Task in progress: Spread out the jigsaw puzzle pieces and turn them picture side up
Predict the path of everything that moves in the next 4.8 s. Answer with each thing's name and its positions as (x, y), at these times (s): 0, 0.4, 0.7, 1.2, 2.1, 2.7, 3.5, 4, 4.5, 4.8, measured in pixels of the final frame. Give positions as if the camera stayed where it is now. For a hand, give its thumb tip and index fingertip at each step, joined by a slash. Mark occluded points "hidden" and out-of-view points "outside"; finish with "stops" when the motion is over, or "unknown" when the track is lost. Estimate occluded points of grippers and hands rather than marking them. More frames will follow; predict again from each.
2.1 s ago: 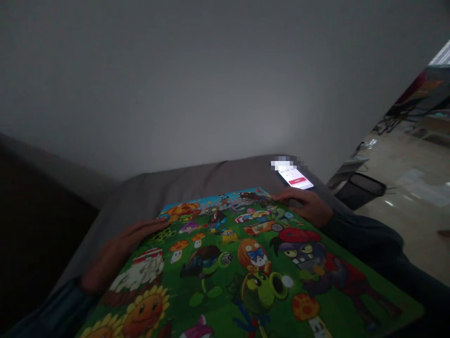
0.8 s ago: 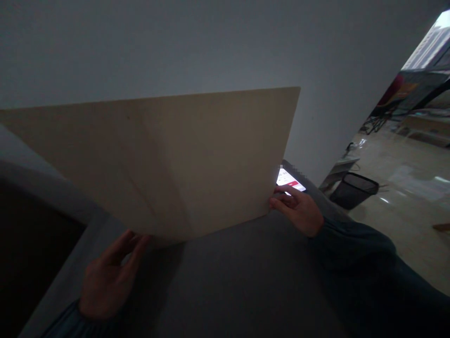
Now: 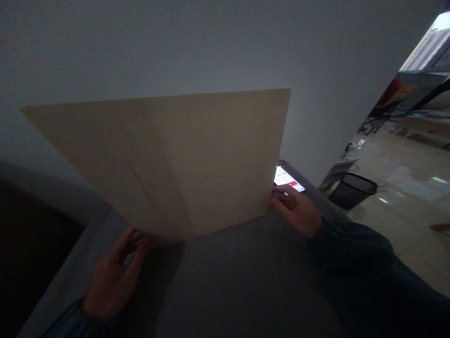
cartoon-printed puzzle board: (191, 171) (232, 281) (225, 288) stops
right hand: (271, 200)/(268, 190) (278, 194)/(273, 202) (264, 216)/(264, 222) (258, 212)/(255, 207) (262, 212)/(254, 205) (263, 207)/(257, 206) (238, 219)/(241, 185) (214, 196)/(206, 176) (215, 181)/(227, 169) (215, 186)/(217, 180)

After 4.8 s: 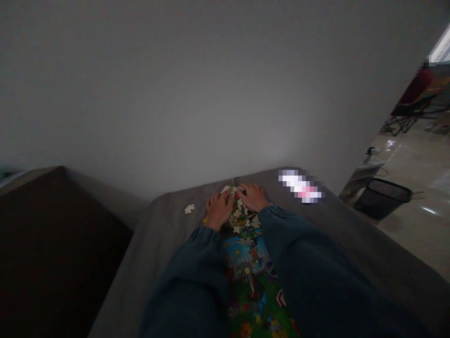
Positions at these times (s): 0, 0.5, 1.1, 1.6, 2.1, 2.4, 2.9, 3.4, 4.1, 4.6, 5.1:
left hand: (231, 197)/(230, 192) (217, 193)/(224, 182) (228, 196)/(230, 193) (227, 192)/(228, 188) (234, 205)/(235, 199) (224, 192)/(224, 188) (232, 222)/(229, 194) (227, 191)/(222, 178) (243, 212)/(239, 198) (235, 198)/(232, 190) (239, 202)/(238, 200)
right hand: (236, 191)/(237, 186) (228, 182)/(222, 178) (235, 239)/(229, 209) (245, 202)/(242, 193) (249, 201)/(244, 202) (250, 201)/(244, 196) (242, 215)/(242, 199) (255, 196)/(247, 190) (249, 202)/(243, 203) (250, 205)/(247, 196) (255, 201)/(252, 203)

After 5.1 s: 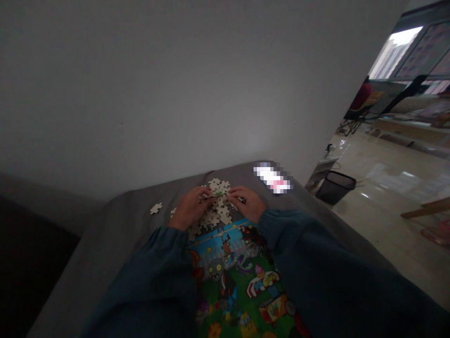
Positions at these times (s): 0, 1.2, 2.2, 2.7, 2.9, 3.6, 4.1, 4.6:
bunch of jigsaw puzzle pieces: (217, 206) (221, 200) (220, 205) (213, 207) (210, 209) (204, 209) (209, 207) (207, 208)
left hand: (213, 198)/(212, 197) (233, 205)/(226, 181) (219, 206)/(220, 194) (204, 197)/(202, 185) (193, 210)/(192, 196) (183, 206)/(186, 198) (200, 224)/(198, 203) (193, 207)/(196, 202)
right hand: (229, 196)/(227, 199) (235, 191)/(235, 185) (232, 202)/(230, 190) (236, 200)/(231, 192) (231, 206)/(227, 191) (222, 204)/(218, 197) (216, 228)/(216, 202) (226, 213)/(216, 205)

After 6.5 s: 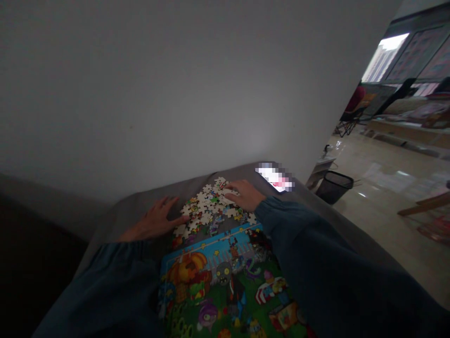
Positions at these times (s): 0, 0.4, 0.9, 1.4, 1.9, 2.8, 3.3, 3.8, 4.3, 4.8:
bunch of jigsaw puzzle pieces: (212, 207) (215, 203) (214, 205) (209, 211) (214, 210) (213, 208) (213, 206) (208, 212) (208, 210) (205, 216)
left hand: (190, 220)/(180, 199) (205, 219)/(201, 198) (196, 199)/(197, 196) (193, 200)/(195, 199) (190, 204)/(191, 198) (196, 196)/(196, 190) (213, 214)/(210, 198) (196, 203)/(192, 190) (204, 226)/(203, 197) (190, 211)/(191, 193)
right hand: (225, 196)/(226, 187) (223, 207)/(226, 191) (219, 184)/(218, 175) (213, 185)/(210, 182) (238, 180)/(231, 172) (230, 193)/(225, 184) (217, 215)/(216, 191) (221, 196)/(220, 182) (207, 220)/(201, 188) (213, 205)/(202, 189)

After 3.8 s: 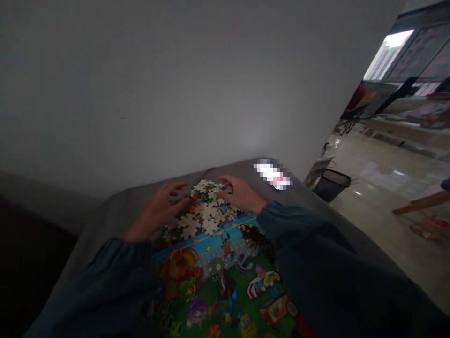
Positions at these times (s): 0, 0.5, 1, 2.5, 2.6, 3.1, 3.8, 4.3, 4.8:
left hand: (190, 200)/(187, 186) (198, 224)/(199, 194) (185, 208)/(186, 189) (211, 224)/(206, 207) (208, 222)/(204, 206) (188, 197)/(189, 187) (199, 210)/(201, 202) (196, 197)/(199, 189) (184, 243)/(189, 208)
right hand: (217, 194)/(216, 179) (202, 218)/(197, 185) (208, 202)/(197, 186) (216, 231)/(210, 206) (212, 227)/(206, 205) (213, 196)/(203, 186) (222, 211)/(213, 196) (220, 187)/(210, 189) (220, 221)/(219, 190)

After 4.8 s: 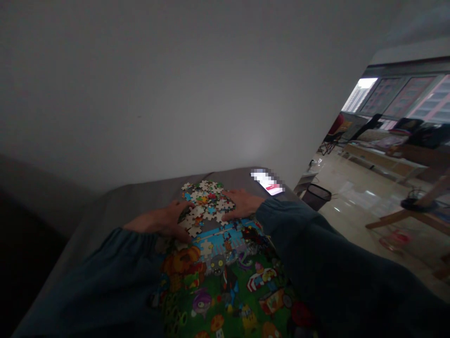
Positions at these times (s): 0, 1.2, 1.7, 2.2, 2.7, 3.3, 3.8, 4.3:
bunch of jigsaw puzzle pieces: (207, 208) (204, 217) (205, 215) (208, 217) (207, 218) (205, 211) (207, 219) (211, 221)
left hand: (188, 239)/(192, 207) (202, 223)/(197, 195) (193, 204)/(198, 182) (204, 211)/(199, 193) (208, 220)/(206, 194) (198, 203)/(197, 180) (190, 197)/(192, 183) (174, 245)/(190, 201)
right hand: (223, 221)/(221, 192) (197, 208)/(192, 192) (203, 199)/(190, 188) (210, 213)/(208, 185) (210, 221)/(197, 207) (210, 197)/(202, 178) (217, 195)/(210, 184) (251, 230)/(238, 201)

